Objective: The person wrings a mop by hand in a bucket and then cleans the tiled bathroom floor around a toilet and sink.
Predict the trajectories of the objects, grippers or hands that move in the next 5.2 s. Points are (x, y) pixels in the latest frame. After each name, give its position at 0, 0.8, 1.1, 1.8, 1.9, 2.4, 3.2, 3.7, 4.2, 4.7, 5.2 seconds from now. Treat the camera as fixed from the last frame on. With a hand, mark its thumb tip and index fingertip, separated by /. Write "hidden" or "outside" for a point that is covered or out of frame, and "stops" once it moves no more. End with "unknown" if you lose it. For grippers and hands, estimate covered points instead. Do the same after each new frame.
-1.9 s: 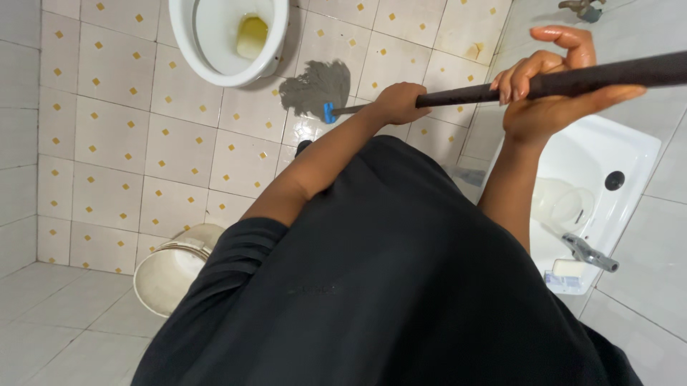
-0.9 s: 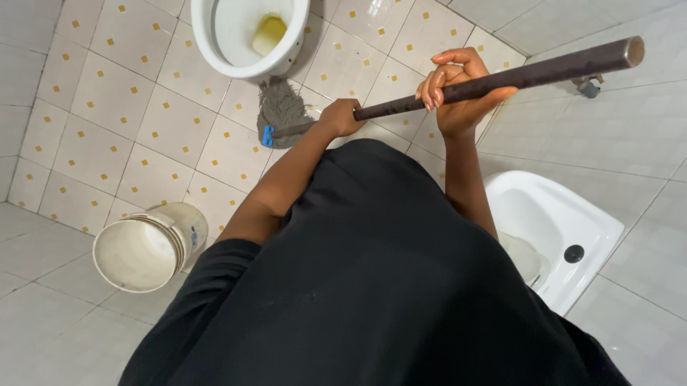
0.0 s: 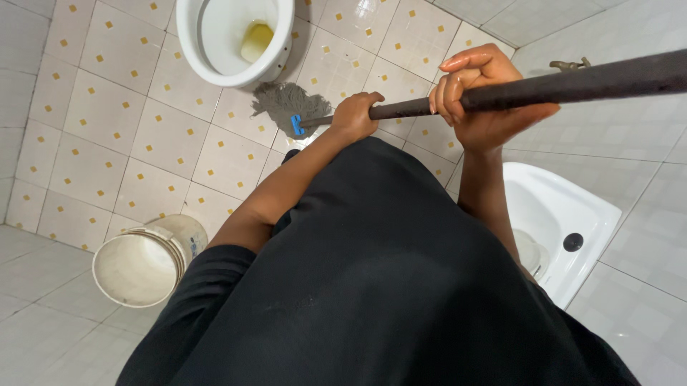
grey string mop with dark handle: (399, 109) (388, 113) (388, 114) (390, 109) (389, 108) (390, 115) (375, 120) (367, 123) (378, 127) (374, 132) (367, 129)
left hand: (373, 118)/(382, 101) (370, 119)/(376, 106) (371, 118)/(377, 108) (373, 115)/(377, 105) (373, 114)/(377, 105) (370, 120)/(375, 116) (357, 120)/(366, 106) (352, 115)/(359, 100) (364, 123)/(366, 114) (364, 127)/(364, 124) (360, 125)/(360, 121)
right hand: (563, 122)/(452, 74) (521, 132)/(428, 83) (521, 135)/(427, 84) (518, 111)/(432, 72) (512, 100)/(430, 70) (485, 115)/(428, 87) (496, 146)/(408, 99) (491, 158)/(395, 112) (503, 170)/(412, 114) (491, 175)/(398, 111) (477, 168)/(388, 108)

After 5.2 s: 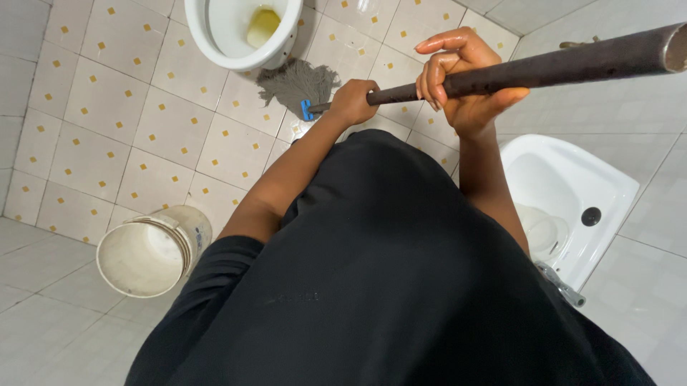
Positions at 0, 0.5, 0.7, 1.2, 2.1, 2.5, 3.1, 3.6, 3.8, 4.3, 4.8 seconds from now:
grey string mop with dark handle: (393, 94) (382, 97) (378, 96) (380, 99) (368, 100) (361, 95) (371, 92) (356, 73) (367, 74) (401, 78) (400, 85)
left hand: (377, 100)/(377, 96) (364, 104)/(370, 86) (362, 101)/(367, 82) (362, 106)/(369, 85) (362, 109)/(359, 106) (354, 105)/(357, 103) (356, 104)/(365, 89) (355, 73)/(359, 62) (362, 78)/(366, 72) (386, 101)/(378, 99) (375, 105)/(377, 94)
right hand: (531, 103)/(431, 54) (505, 107)/(405, 62) (499, 102)/(400, 64) (501, 108)/(409, 71) (469, 110)/(382, 64) (454, 90)/(373, 53) (477, 92)/(399, 42) (431, 103)/(360, 44) (455, 104)/(373, 43) (537, 66)/(447, 7) (535, 42)/(462, 13)

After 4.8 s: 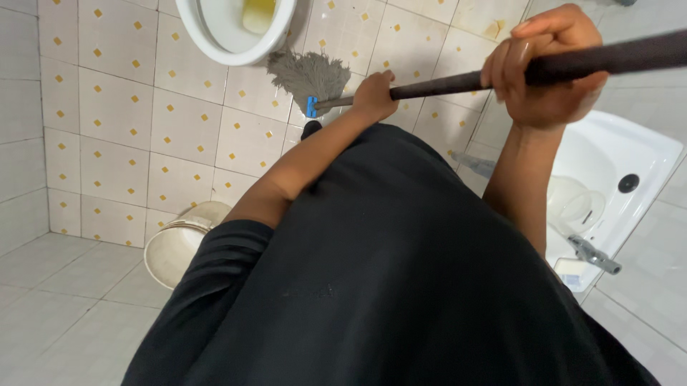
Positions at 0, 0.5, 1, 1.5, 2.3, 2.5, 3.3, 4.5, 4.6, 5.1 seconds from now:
grey string mop with dark handle: (429, 88) (413, 75) (414, 58) (445, 39) (408, 52) (416, 46) outside outside outside outside
left hand: (395, 93)/(396, 81) (387, 60)/(386, 44) (397, 31)/(395, 28) (416, 39)/(410, 36) (392, 51)/(388, 44) (394, 35)/(388, 31) outside outside outside outside
right hand: (602, 91)/(512, 47) (493, 104)/(468, 92) (467, 100)/(455, 100) (539, 12)/(516, 37) (439, 34)/(471, 43) (458, 33)/(487, 49) outside outside outside outside

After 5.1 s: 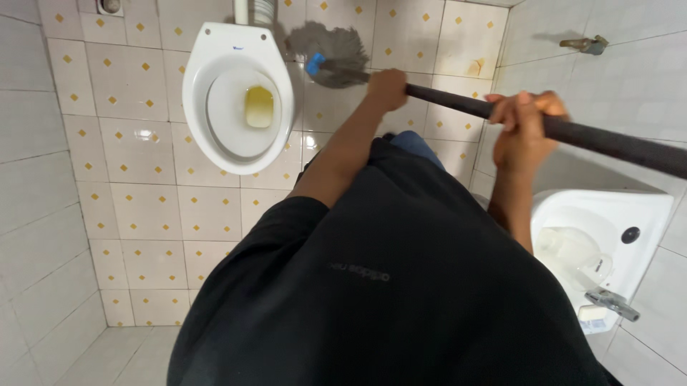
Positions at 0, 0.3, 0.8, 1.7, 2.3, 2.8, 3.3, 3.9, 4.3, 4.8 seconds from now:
grey string mop with dark handle: (435, 96) (420, 93) (436, 62) (509, 27) (585, 31) (627, 54) (638, 86) (635, 107) (597, 118) (527, 107)
left hand: (400, 92)/(398, 89) (384, 88)/(382, 86) (398, 64)/(395, 66) (453, 35)/(456, 28) (533, 44)/(533, 42) (582, 50)/(571, 57) (597, 92)/(582, 90) (578, 118)/(565, 109) (549, 123)/(533, 114) (476, 107)/(470, 104)
right hand: (524, 94)/(526, 117) (497, 91)/(504, 114) (510, 34)/(533, 54) (621, 1)/(626, 28) outside outside outside outside outside (663, 113)/(650, 128)

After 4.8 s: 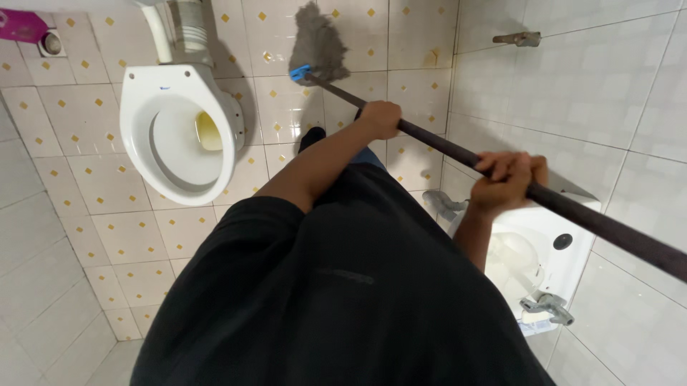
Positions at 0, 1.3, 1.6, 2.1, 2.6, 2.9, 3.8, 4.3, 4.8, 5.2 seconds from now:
grey string mop with dark handle: (427, 137) (402, 132) (412, 132) (416, 132) (408, 132) (406, 135) (410, 142) (405, 151) (391, 163) (388, 170)
left hand: (395, 128)/(390, 124) (393, 111)/(381, 116) (400, 113)/(387, 117) (396, 125)/(390, 120) (391, 124)/(386, 119) (389, 125)/(383, 121) (394, 126)/(383, 124) (385, 134)/(379, 131) (378, 146)/(371, 138) (375, 152)/(366, 145)
right hand: (527, 157)/(515, 173) (448, 151)/(457, 179) (472, 144)/(477, 174) (489, 141)/(489, 167) (475, 141)/(477, 166) (468, 145)/(472, 169) (473, 156)/(477, 180) (463, 172)/(467, 196) (437, 194)/(437, 218) (450, 196)/(441, 217)

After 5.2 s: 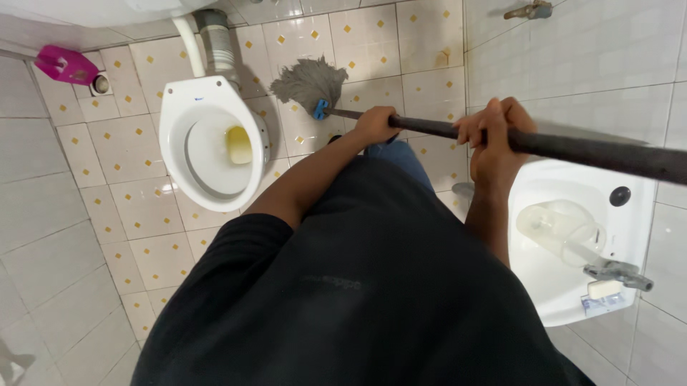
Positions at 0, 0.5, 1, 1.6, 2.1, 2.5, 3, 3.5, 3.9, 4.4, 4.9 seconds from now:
grey string mop with dark handle: (419, 125) (443, 112) (462, 106) (507, 94) (515, 109) (457, 117) (408, 110) (404, 115) (408, 117) stops
left hand: (400, 129)/(391, 123) (405, 117)/(399, 110) (430, 103)/(426, 99) (473, 102)/(471, 99) (478, 117)/(468, 114) (424, 120)/(418, 116) (381, 113)/(373, 109) (388, 112)/(372, 114) (391, 113)/(375, 117) (394, 112)/(377, 117) (389, 115)/(377, 117)
right hand: (494, 100)/(486, 128) (553, 120)/(520, 117) (552, 104)/(539, 115) (600, 74)/(584, 98) (672, 98)/(629, 116) (583, 114)/(554, 125) (488, 93)/(477, 113) (470, 110)/(468, 128) (478, 112)/(475, 130) (486, 109)/(484, 127) (484, 111)/(481, 128)

